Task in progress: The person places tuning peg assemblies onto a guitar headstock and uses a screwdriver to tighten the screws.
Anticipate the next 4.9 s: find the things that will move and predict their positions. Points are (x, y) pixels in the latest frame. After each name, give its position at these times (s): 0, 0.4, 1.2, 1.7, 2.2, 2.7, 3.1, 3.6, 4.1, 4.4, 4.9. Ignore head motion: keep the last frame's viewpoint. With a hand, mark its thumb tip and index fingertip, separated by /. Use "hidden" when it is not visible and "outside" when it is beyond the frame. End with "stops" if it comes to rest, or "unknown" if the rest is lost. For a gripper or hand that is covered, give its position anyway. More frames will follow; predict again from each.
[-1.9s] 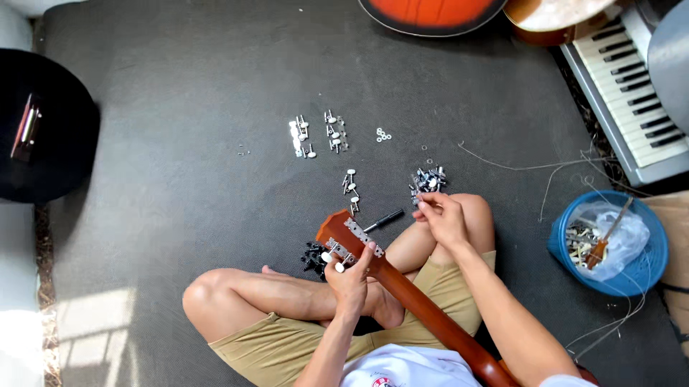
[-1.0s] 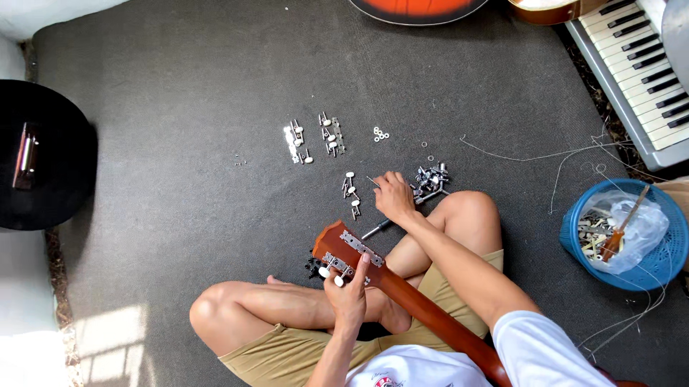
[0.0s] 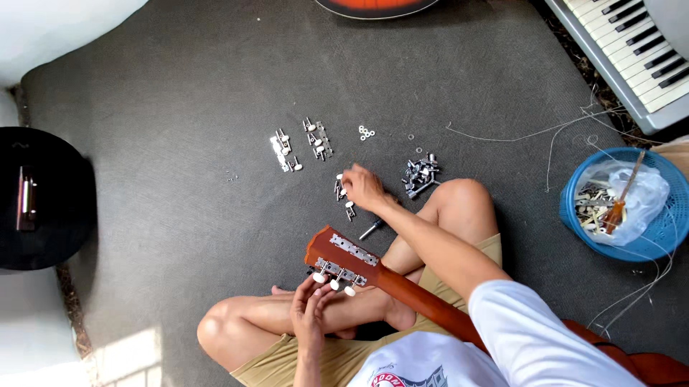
tuning peg with white knob: (350, 207) (353, 206) (350, 235) (349, 237) (347, 235) stops
left hand: (317, 291)/(314, 276) (322, 288)/(319, 275) (344, 254)/(329, 240) (340, 252)/(335, 247) (339, 250)/(335, 247) (343, 249)/(328, 225) (341, 248)/(331, 225) (323, 261)/(301, 240) (308, 265)/(306, 253) (307, 265)/(308, 254) (305, 263)/(317, 255)
right hand: (346, 183)/(345, 186) (354, 213)/(352, 203) (352, 240)/(353, 231) (350, 240)/(352, 234) (347, 234)/(346, 233) (352, 233)/(348, 227) (386, 201)/(383, 197) (353, 217)/(352, 213) (348, 221)/(351, 214) (353, 221)/(352, 216) (346, 236)/(344, 236)

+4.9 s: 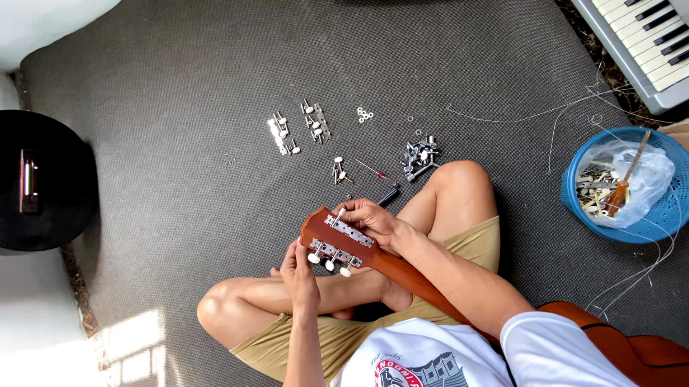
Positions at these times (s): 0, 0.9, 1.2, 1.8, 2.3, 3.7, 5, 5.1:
left hand: (297, 243)/(309, 235) (313, 249)/(320, 246) (315, 252)/(319, 246) (318, 251)/(320, 245) (345, 252)/(340, 246) (299, 251)/(303, 246) (323, 236)/(322, 233) (318, 229)/(317, 225)
right hand: (338, 217)/(336, 216) (354, 203)/(351, 199) (355, 201)/(355, 202) (354, 201)/(351, 198) (357, 226)/(351, 232) (332, 213)/(333, 212) (342, 220)/(340, 231) (346, 222)/(337, 225)

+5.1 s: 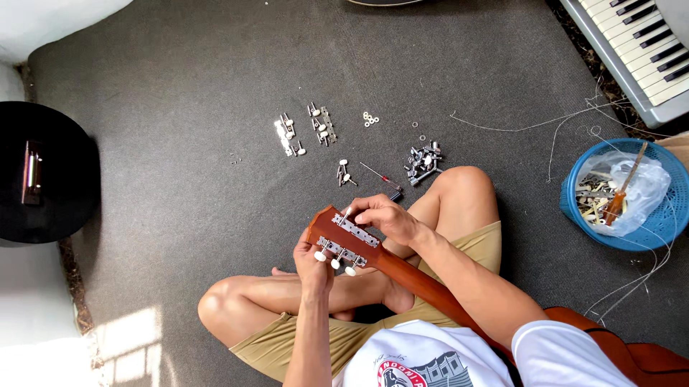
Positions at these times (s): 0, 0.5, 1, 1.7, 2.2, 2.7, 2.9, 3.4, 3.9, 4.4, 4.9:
tiny screw: (353, 197) (353, 197) (353, 197) (353, 197) (353, 197) (353, 197) (353, 197) (353, 197) (351, 196) (353, 219) (330, 228)
left hand: (325, 227)/(324, 223) (347, 233)/(346, 225) (337, 225)/(343, 214) (339, 227)/(342, 217) (295, 220)/(323, 210) (343, 230)/(330, 222) (344, 230)/(331, 225) (346, 222)/(324, 216) (345, 221)/(326, 219) (346, 229)/(330, 222) (341, 228)/(326, 219)
right hand: (355, 219)/(346, 222) (353, 223)/(342, 217) (345, 223)/(338, 217) (341, 221)/(338, 217) (341, 224)/(339, 221) (342, 222)/(341, 217) (346, 218)/(345, 219) (367, 183)/(366, 181) (351, 200)/(352, 200) (361, 221)/(360, 216) (344, 225)/(343, 224)

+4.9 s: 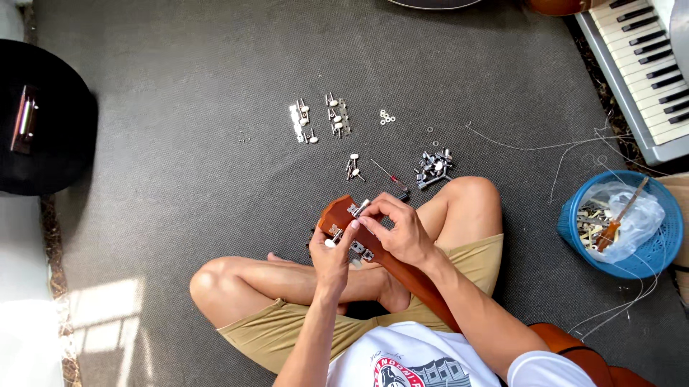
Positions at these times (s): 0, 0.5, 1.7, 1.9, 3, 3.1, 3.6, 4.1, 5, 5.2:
reddish-brown acoustic guitar: (428, 297) (425, 297) (426, 297) (430, 299) (426, 302) (425, 302) (424, 302) (419, 303) stops
black-handled screwdriver: (402, 198) (402, 198) (402, 198) (383, 209) (388, 213) (387, 213) (379, 215) (350, 231) (319, 245) (321, 248)
right hand: (363, 218)/(362, 217) (360, 217)/(362, 215) (389, 178)/(394, 175) (393, 207)/(387, 200) (399, 210)/(397, 206) (398, 211)/(398, 207) (394, 206)/(395, 205) (384, 230)/(377, 235) (364, 247)/(348, 230) (367, 249)/(350, 236)

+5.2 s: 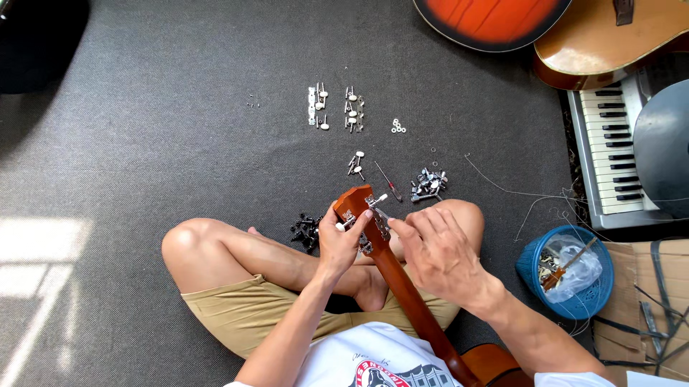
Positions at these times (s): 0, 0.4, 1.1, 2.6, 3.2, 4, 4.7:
right hand: (404, 236)/(391, 220) (400, 232)/(400, 223) (400, 235)/(410, 228) (394, 231)/(410, 226) (392, 234)/(405, 225) (393, 237)/(399, 219) (396, 234)/(398, 224)

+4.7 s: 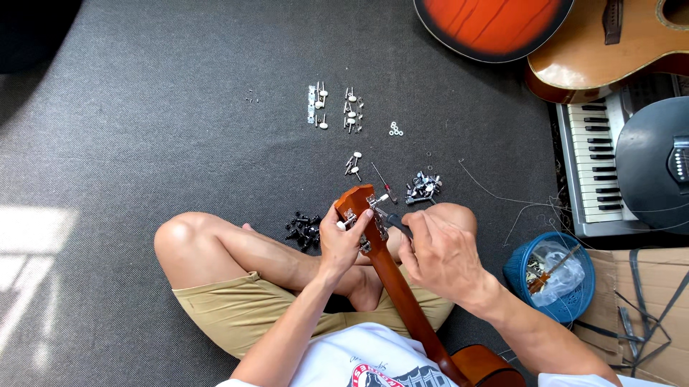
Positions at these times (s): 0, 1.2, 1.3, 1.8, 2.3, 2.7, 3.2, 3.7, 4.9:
black-handled screwdriver: (395, 221) (390, 215) (391, 216) (387, 218) (389, 217) (386, 216) (380, 216) (384, 216) (406, 176)
left hand: (369, 212)/(359, 201) (372, 212)/(359, 203) (372, 211)/(359, 202) (370, 211)/(358, 201) (371, 211)/(358, 201) (373, 211)/(360, 201) (372, 215)/(364, 214) (372, 217)/(366, 215) (310, 209)/(324, 211)
right hand: (402, 232)/(404, 223) (408, 233)/(399, 221) (410, 229)/(405, 227) (401, 228)/(406, 229) (399, 226)/(401, 226) (397, 232)/(394, 220) (399, 235)/(396, 227) (401, 230)/(391, 218) (400, 180)/(399, 178)

